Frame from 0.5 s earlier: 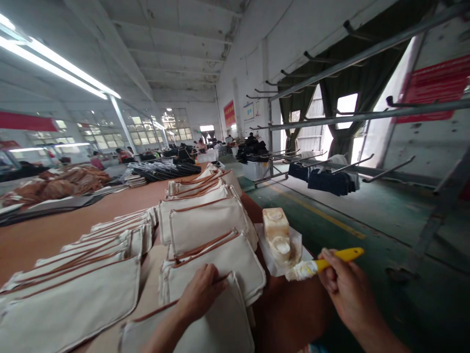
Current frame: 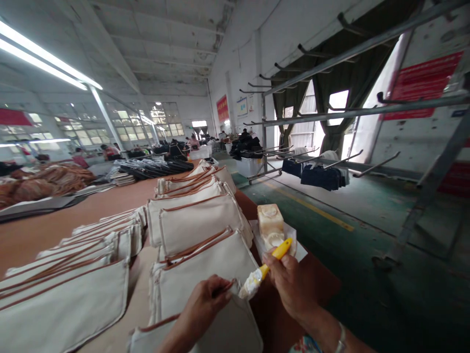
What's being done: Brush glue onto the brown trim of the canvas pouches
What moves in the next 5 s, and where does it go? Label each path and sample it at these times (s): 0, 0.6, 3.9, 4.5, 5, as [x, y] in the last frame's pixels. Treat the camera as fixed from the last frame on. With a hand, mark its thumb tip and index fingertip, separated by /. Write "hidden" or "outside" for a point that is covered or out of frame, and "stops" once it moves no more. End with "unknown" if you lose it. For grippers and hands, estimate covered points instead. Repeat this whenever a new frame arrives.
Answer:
yellow-handled glue brush: [266, 269] [261, 271] hidden hidden [295, 233]
canvas pouch with brown trim: [206, 333] [213, 338] [192, 209] [188, 213] [188, 213]
canvas pouch with brown trim: [202, 272] [202, 272] [202, 272] [203, 304] [208, 293]
left hand: [232, 295]/[231, 300] [245, 301]/[243, 309] [190, 187]/[193, 188] [178, 267]/[176, 274] unknown

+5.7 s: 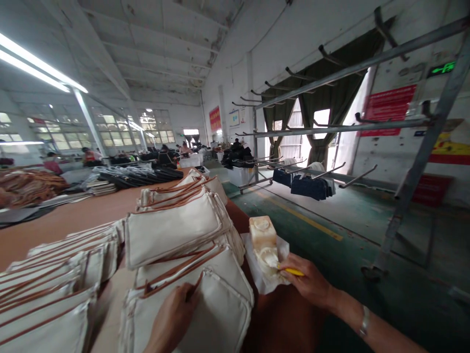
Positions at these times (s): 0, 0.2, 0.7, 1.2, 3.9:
yellow-handled glue brush: [283, 267] [297, 261] [272, 281] [290, 271] [274, 280]
canvas pouch with brown trim: [198, 316] [209, 328] outside outside [233, 350]
left hand: [200, 292]/[197, 302] [212, 302]/[212, 307] [234, 335]/[236, 331] outside/[247, 351] [249, 319]/[252, 318]
right hand: [285, 270]/[281, 272] [292, 261]/[290, 263] [272, 270]/[270, 276] [284, 263]/[280, 268] [273, 267]/[272, 274]

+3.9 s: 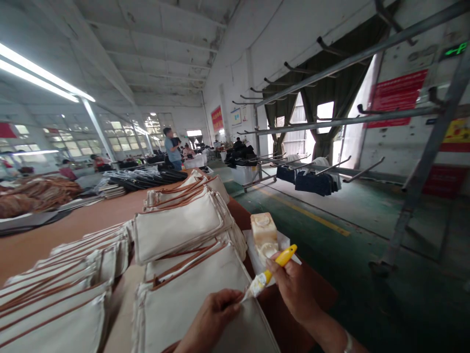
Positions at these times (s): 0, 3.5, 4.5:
yellow-handled glue brush: [269, 273] [308, 289] [277, 264]
canvas pouch with brown trim: [231, 335] [178, 226] [178, 226]
canvas pouch with brown trim: [191, 289] [205, 293] [242, 328]
left hand: [246, 308]/[250, 308] [219, 257]/[217, 265] [247, 305]/[248, 314]
right hand: [268, 260]/[268, 267] [310, 274]/[311, 287] [279, 251]/[276, 259]

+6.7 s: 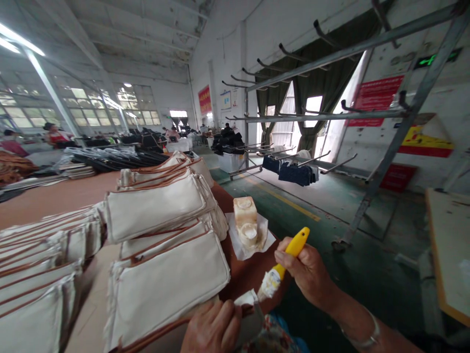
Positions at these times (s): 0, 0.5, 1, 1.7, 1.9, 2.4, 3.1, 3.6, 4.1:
yellow-handled glue brush: [283, 265] [314, 251] [337, 239] [300, 252] [299, 253] [291, 255] [257, 223] [260, 235] [252, 241]
canvas pouch with brown trim: [231, 329] [215, 322] [169, 310] [197, 304] [198, 308] [199, 300] [174, 289] [191, 292] [205, 297]
left hand: [238, 315]/[240, 314] [221, 285]/[217, 293] [126, 215]/[141, 251] [202, 274]/[203, 274] [207, 283]/[210, 283] [211, 261]/[208, 264] [196, 271]/[195, 275] [211, 272]/[211, 278] [223, 274]/[223, 280]
right hand: [276, 253]/[278, 264] [315, 236]/[315, 245] [337, 226]/[345, 246] [301, 239]/[302, 249] [300, 236]/[300, 246] [294, 239]/[293, 250] [253, 222]/[253, 226] [257, 236]/[255, 238] [249, 232]/[249, 239]

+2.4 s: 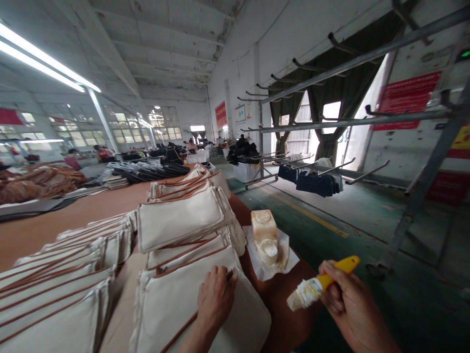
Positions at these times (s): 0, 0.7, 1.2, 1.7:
yellow-handled glue brush: [323, 281] [279, 238] [283, 252] [276, 260]
canvas pouch with brown trim: [220, 319] [198, 304] [214, 310] [229, 318]
left hand: [232, 276]/[228, 279] [218, 287]/[218, 292] [233, 289]/[233, 297] [246, 294]/[246, 300]
right hand: [325, 262]/[325, 275] [275, 237]/[274, 241] [280, 253]/[278, 256] [274, 250]/[273, 258]

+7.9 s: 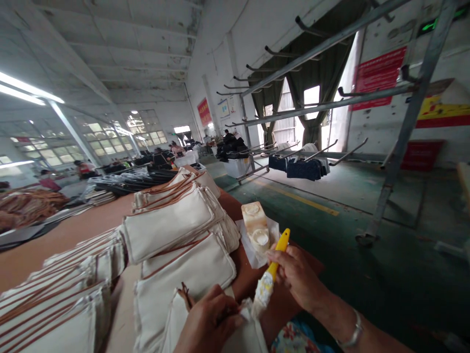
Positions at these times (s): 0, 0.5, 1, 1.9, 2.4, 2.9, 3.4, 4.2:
yellow-handled glue brush: [272, 272] [348, 227] [303, 240] [294, 253] [267, 228] [271, 247] [244, 262] [249, 262]
canvas pouch with brown trim: [220, 331] [230, 269] [197, 316] [209, 314] [216, 298] [211, 305] [209, 324] [216, 342]
left hand: [241, 320]/[237, 326] [185, 235]/[187, 244] [161, 300]/[164, 295] [205, 297]/[209, 300] [213, 274]/[212, 278] [216, 280]/[218, 287] [219, 295]/[225, 296] [227, 325]/[226, 333]
right hand: [268, 250]/[273, 262] [345, 215]/[352, 226] [302, 229]/[311, 241] [294, 237]/[297, 249] [262, 228]/[263, 232] [270, 248]/[266, 249] [242, 252]/[243, 258] [246, 251]/[251, 258]

